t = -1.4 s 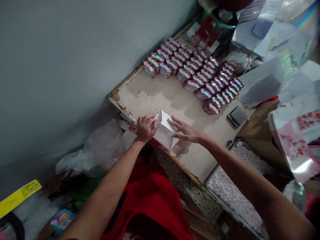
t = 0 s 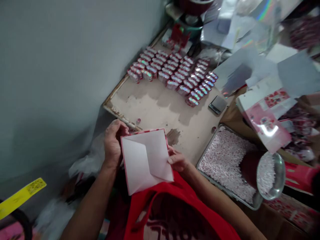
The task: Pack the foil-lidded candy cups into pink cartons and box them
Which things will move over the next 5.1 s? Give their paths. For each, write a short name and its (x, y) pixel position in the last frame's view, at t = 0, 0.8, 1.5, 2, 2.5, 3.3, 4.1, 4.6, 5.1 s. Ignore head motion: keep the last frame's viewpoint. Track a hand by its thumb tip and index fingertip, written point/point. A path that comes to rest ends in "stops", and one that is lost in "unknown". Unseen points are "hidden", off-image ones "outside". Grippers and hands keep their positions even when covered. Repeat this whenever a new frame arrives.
pink strawberry carton: (147, 161) (202, 129) (206, 124) stops
pair of foil-lidded candy cups: (193, 100) (193, 100) (188, 98) (205, 124) (213, 126) stops
pair of foil-lidded candy cups: hidden (178, 78) (175, 79) (174, 79) (219, 126) (202, 118) stops
pair of foil-lidded candy cups: hidden (200, 91) (200, 91) (200, 91) (200, 91) (200, 91) (198, 92) (198, 90) (205, 132)
pair of foil-lidded candy cups: hidden (187, 82) (187, 82) (187, 82) (187, 82) (195, 93) (188, 83) (189, 84) (190, 86)
left hand: (121, 121)/(127, 131) (174, 88)/(180, 78) (173, 84)/(177, 82) (177, 88)/(177, 83) (212, 130)/(224, 122) (189, 103)/(187, 93) (185, 88)/(181, 79) (184, 91)/(188, 87) (187, 94)/(187, 89)
right hand: (168, 165)/(156, 153) (190, 125)/(188, 115) (185, 99)/(194, 95) (201, 124)/(209, 121) (209, 126)/(210, 124) (202, 106)/(202, 101) (196, 96)/(205, 90) (193, 92)/(202, 90) (203, 134)/(207, 128)

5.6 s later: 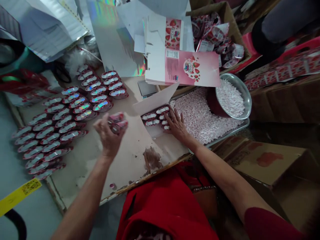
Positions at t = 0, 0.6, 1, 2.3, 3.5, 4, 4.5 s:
pink strawberry carton: (158, 121) (157, 122) (159, 123) (157, 131) stops
pair of foil-lidded candy cups: (117, 123) (153, 132) (154, 132) (153, 141) hidden hidden hidden
left hand: (127, 126)/(109, 115) (157, 136)/(158, 127) (163, 136)/(158, 125) (148, 131)/(140, 122) (170, 159)/(170, 149) (174, 152)/(173, 144) (155, 146)/(147, 141)
right hand: (166, 130)/(164, 115) (167, 130)/(167, 118) (174, 118)/(174, 112) (170, 130)/(172, 117) (160, 143)/(155, 128) (158, 143)/(154, 129) (158, 146)/(153, 133)

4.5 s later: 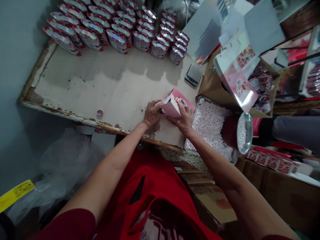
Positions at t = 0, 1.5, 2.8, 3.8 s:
left hand: (166, 114)/(164, 104) (162, 110)/(163, 105) (162, 111)/(160, 105) (170, 114)/(174, 106)
right hand: (170, 115)/(178, 101) (162, 106)/(162, 106) (159, 107)/(156, 108) (175, 117)/(171, 106)

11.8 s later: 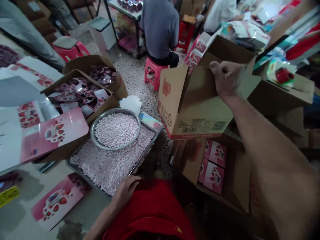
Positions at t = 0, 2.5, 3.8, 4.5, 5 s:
pink strawberry carton: (60, 200) (60, 200) (153, 126) (145, 124) hidden
large brown cardboard box: (202, 100) (157, 115) stops
left hand: (136, 182)/(140, 182) outside (150, 133)/(148, 131) (169, 143)/(170, 141) unknown
right hand: (210, 61)/(222, 77) (86, 196)/(83, 200) (159, 129)/(162, 126) (147, 124)/(148, 126) unknown

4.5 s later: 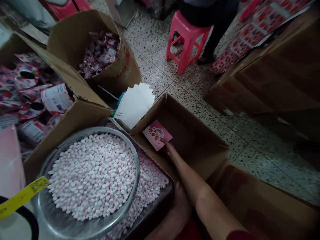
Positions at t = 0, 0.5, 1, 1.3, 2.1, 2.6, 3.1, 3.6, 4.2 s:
pink strawberry carton: (9, 160) (9, 160) (9, 160) outside outside hidden outside outside outside

